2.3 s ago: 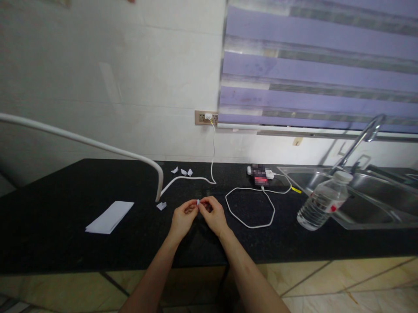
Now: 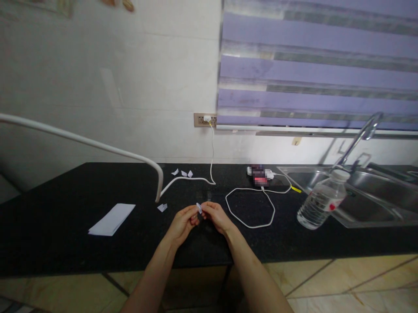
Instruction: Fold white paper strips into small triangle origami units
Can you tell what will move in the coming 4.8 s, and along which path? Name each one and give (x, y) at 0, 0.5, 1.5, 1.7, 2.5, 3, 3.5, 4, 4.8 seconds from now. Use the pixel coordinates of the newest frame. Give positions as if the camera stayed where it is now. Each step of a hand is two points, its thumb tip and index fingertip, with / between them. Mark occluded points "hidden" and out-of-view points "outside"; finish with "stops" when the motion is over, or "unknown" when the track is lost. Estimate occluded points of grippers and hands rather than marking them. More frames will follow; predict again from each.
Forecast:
left hand: (198, 208)/(199, 211) (197, 208)/(197, 214) (197, 206)/(195, 217) (196, 204)/(198, 207) (195, 207)/(197, 207) (197, 206)/(195, 204) (196, 205)/(195, 203) (196, 208)/(193, 206) (197, 210)/(195, 207)

